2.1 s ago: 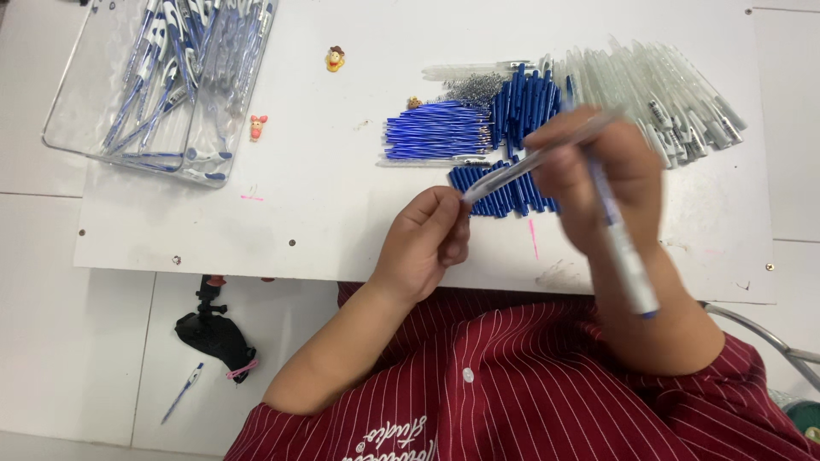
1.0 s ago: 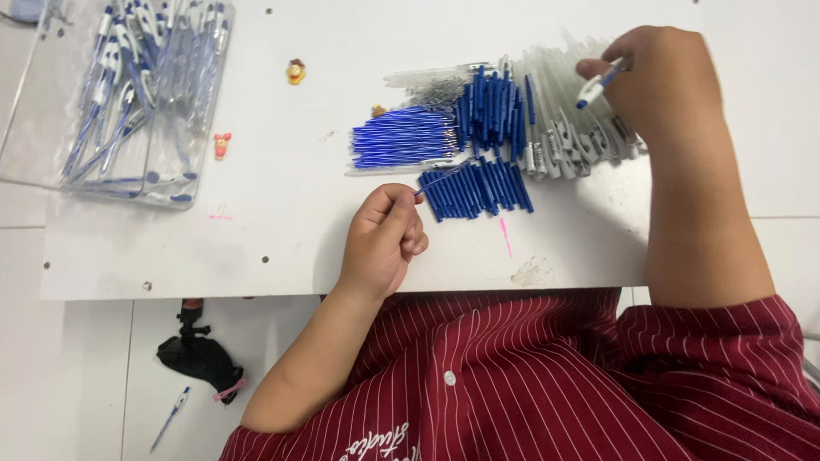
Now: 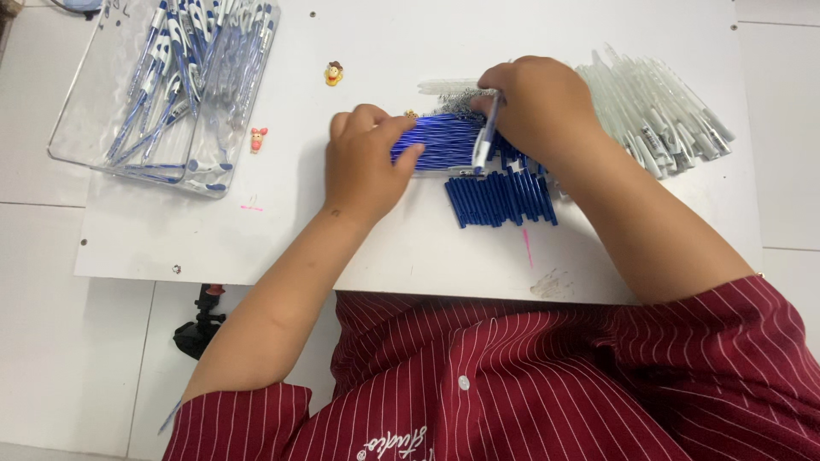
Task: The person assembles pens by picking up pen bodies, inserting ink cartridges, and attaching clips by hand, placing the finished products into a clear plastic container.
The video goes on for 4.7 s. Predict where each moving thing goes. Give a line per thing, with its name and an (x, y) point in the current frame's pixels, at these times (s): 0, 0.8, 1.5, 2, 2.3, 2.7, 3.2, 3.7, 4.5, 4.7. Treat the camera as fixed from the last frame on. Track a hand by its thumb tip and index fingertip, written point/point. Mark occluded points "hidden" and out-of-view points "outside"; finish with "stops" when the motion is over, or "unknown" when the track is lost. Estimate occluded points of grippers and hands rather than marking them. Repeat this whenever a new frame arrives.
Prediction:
blue and white retractable pen: (488, 128) (674, 152) (607, 216) (592, 237) (585, 237) (637, 223) (651, 211) (591, 229) (575, 242) (562, 254)
clear pen with white clip: hidden (192, 121) (517, 196) (486, 194) (486, 195) (485, 231) (468, 247) (461, 237) (471, 237) (472, 238)
blue pen plunger: hidden hidden hidden hidden hidden (517, 160) (522, 179) (502, 151) (498, 147) (495, 144)
left hand: (414, 143)/(411, 121) (166, 117)/(169, 116) (514, 229)/(530, 213) (490, 200)/(507, 177) (489, 206)/(498, 176) (492, 232)/(498, 180) (480, 254)/(510, 178) (475, 238)/(488, 159) (480, 238)/(484, 152) (479, 237)/(479, 157)
right hand: (478, 96)/(487, 87) (617, 110)/(624, 101) (526, 160)/(511, 172) (514, 204)/(522, 176) (502, 199)/(511, 184) (574, 169)/(524, 162) (595, 140)/(546, 146) (511, 199)/(502, 173) (507, 196)/(519, 197) (499, 201)/(512, 195)

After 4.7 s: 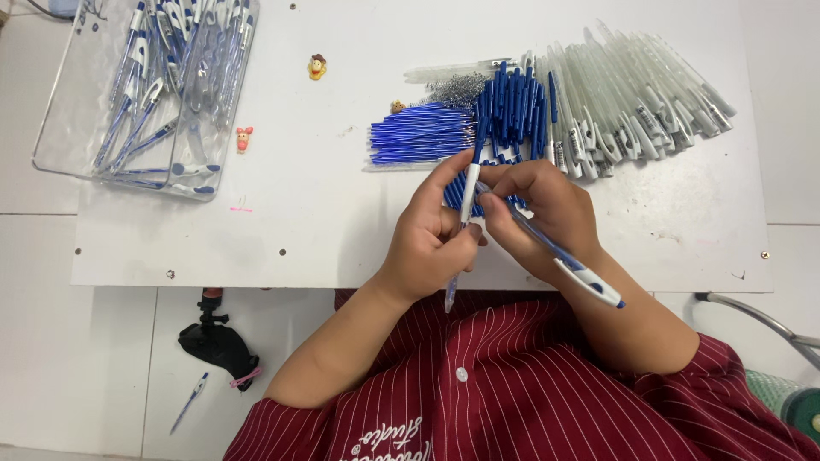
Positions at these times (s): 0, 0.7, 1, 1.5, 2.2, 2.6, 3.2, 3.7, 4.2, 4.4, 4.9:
blue and white retractable pen: (553, 250) (658, 125) (487, 110) (492, 242) (667, 154) (750, 132) (571, 80) (553, 169) (498, 97) (481, 116) (591, 97)
clear pen with white clip: (461, 236) (448, 233) (431, 216) (400, 200) (573, 96) (637, 72) (575, 62) hidden hidden hidden hidden
blue pen plunger: (480, 138) (561, 95) (497, 83) hidden hidden hidden hidden hidden hidden hidden hidden
blue ink refill: hidden hidden hidden hidden (467, 187) (478, 184) (444, 164) (443, 166) (411, 132) (410, 134) hidden
left hand: (469, 234)/(465, 152) (456, 230)/(461, 157) (433, 204)/(432, 144) (399, 180)/(373, 139) (446, 201)/(457, 210) (449, 203)/(461, 210) (422, 181)/(434, 189) (417, 185)/(430, 190) (386, 139)/(390, 133) (382, 138)/(382, 128) (170, 86)/(146, 97)
right hand: (487, 197)/(501, 190) (557, 98)/(543, 111) (516, 112)/(509, 116) (439, 213)/(429, 176) (582, 79)/(568, 90) (696, 31)/(669, 47) (561, 66)/(588, 65) (495, 135)/(495, 132) (477, 63)/(479, 64) (479, 86)/(481, 92) (558, 68)/(569, 52)

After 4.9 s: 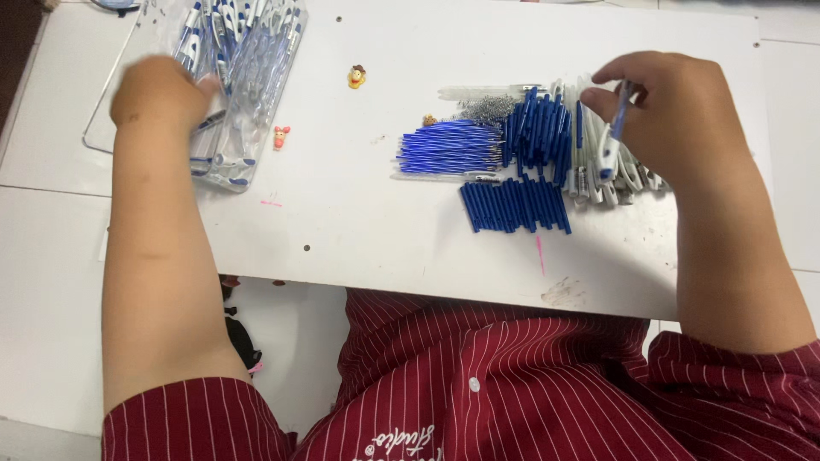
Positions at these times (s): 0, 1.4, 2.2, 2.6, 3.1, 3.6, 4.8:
blue and white retractable pen: (616, 125) (677, 230) (578, 208) (573, 208) (628, 179) (598, 203) (682, 176)
clear pen with white clip: (205, 122) (392, 132) (486, 167) (486, 168) (487, 217) (467, 203) (488, 210)
blue pen plunger: hidden (414, 65) (480, 96) (507, 109) (540, 163) (513, 136) (590, 121)
left hand: (217, 81)/(192, 89) (394, 134)/(424, 109) (490, 172)/(504, 132) (492, 176)/(501, 145) (495, 224)/(527, 161) (481, 202)/(503, 133) (500, 210)/(524, 151)
right hand: (587, 96)/(598, 83) (602, 179)/(568, 143) (507, 178)/(510, 158) (503, 176)/(505, 160) (558, 133)/(541, 149) (531, 174)/(521, 147) (606, 114)/(594, 120)

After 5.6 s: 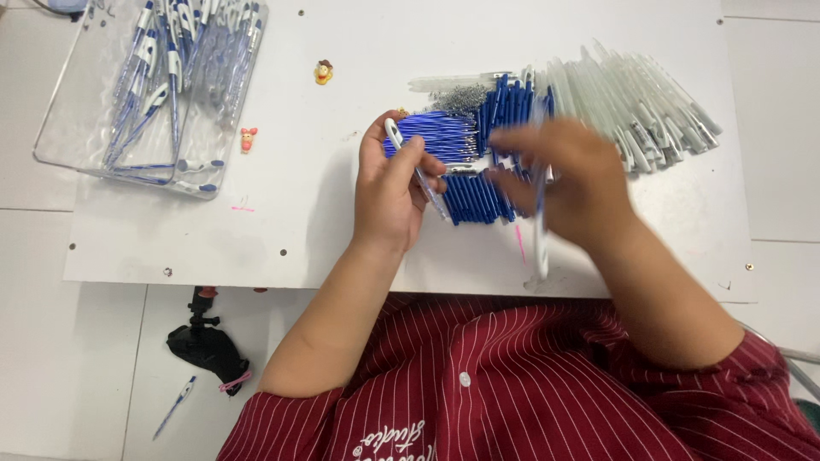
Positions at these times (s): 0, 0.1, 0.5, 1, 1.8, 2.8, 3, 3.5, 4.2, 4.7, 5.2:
blue and white retractable pen: (541, 199) (513, 227) (595, 186) (808, 123) (620, 88) (483, 126) (502, 120) (621, 117) (661, 178) (570, 187) (593, 174)
clear pen with white clip: (418, 170) (426, 175) (526, 147) (668, 81) (609, 69) hidden hidden hidden hidden hidden hidden
blue ink refill: hidden hidden (489, 166) (502, 175) (494, 171) (418, 139) hidden hidden hidden hidden hidden
clear pen with white clip: (174, 96) (174, 96) (174, 96) (174, 96) (174, 96) (174, 96) (174, 96) (182, 92) (400, 85) (474, 142) (468, 150)
left hand: (420, 144)/(405, 118) (426, 143)/(411, 121) (457, 171)/(465, 178) (469, 200)/(484, 202) (463, 197)/(476, 195) (395, 149)/(401, 135) (362, 134)/(368, 113) (183, 126)/(161, 127) (396, 93)/(433, 70) (475, 151)/(495, 117) (472, 161)/(483, 125)
right hand: (490, 174)/(497, 138) (471, 212)/(466, 182) (533, 141)/(530, 137) (760, 19)/(731, 36) (612, 81)/(614, 79) (470, 97)/(471, 100) (482, 100)/(488, 86) (575, 87)/(579, 75) (616, 105)/(578, 75) (479, 162)/(483, 137) (523, 134)/(502, 127)

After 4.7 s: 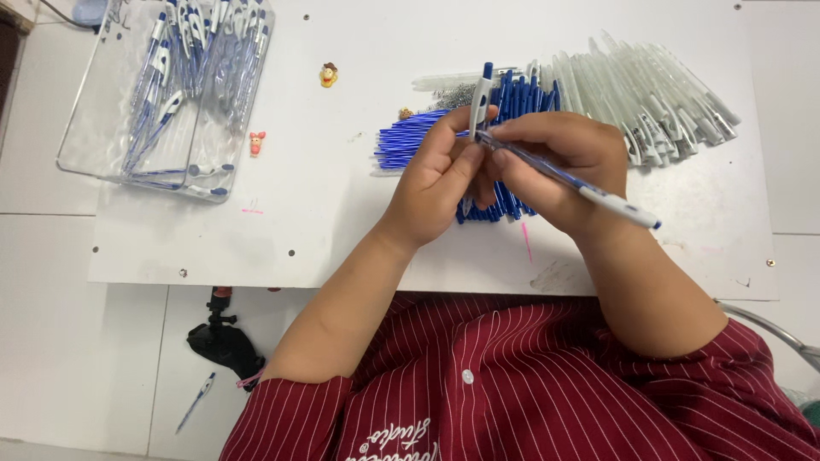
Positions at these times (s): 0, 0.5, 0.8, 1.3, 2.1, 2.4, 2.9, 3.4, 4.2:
blue and white retractable pen: (570, 182) (595, 168) (600, 145) (623, 140) (606, 166) (639, 130) (541, 117) (528, 200) (662, 82)
clear pen with white clip: (474, 138) (468, 146) (471, 186) (450, 173) (454, 179) (471, 187) (442, 151) (477, 155) (625, 87)
blue pen plunger: (488, 70) (483, 74) (514, 118) (497, 91) (489, 90) (552, 96) (536, 89) hidden hidden
left hand: (475, 148)/(494, 113) (472, 158)/(482, 121) (478, 190)/(505, 133) (457, 175)/(484, 102) (461, 185)/(478, 102) (473, 190)/(505, 118) (444, 151)/(444, 81) (445, 124)/(444, 102) (477, 154)/(486, 149)
right hand: (477, 158)/(481, 134) (521, 129)/(500, 122) (524, 113)/(513, 120) (562, 106)/(516, 95) (548, 109)/(508, 113) (563, 78)/(550, 97) (524, 92)/(547, 76) (478, 164)/(477, 151) (603, 43)/(620, 47)

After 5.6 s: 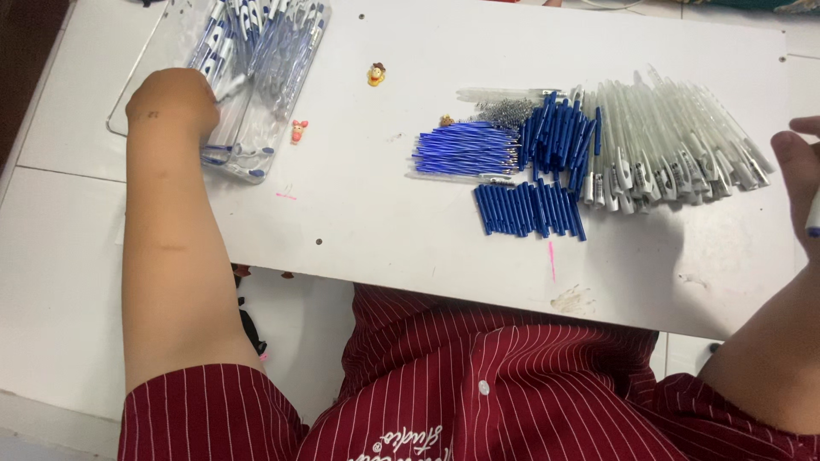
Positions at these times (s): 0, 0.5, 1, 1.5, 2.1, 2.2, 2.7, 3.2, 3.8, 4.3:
blue and white retractable pen: hidden (772, 224) (615, 209) (648, 209) (628, 217) (628, 219) (688, 191) (695, 192) (627, 216) (650, 206)
clear pen with white clip: (220, 95) (437, 62) (527, 162) (527, 171) (527, 169) (527, 170) (518, 205) (512, 215) (514, 206) (534, 223)
blue pen plunger: hidden (461, 5) (541, 99) (544, 105) (547, 113) (548, 113) (552, 131) (571, 158) (558, 135) (600, 140)
left hand: (194, 113)/(211, 111) (410, 95)/(435, 69) (522, 168)/(542, 141) (522, 175)/(540, 152) (517, 176)/(540, 149) (521, 178)/(542, 145) (527, 207)/(543, 133) (522, 220)/(559, 153) (525, 211)/(544, 134) (538, 231)/(571, 156)

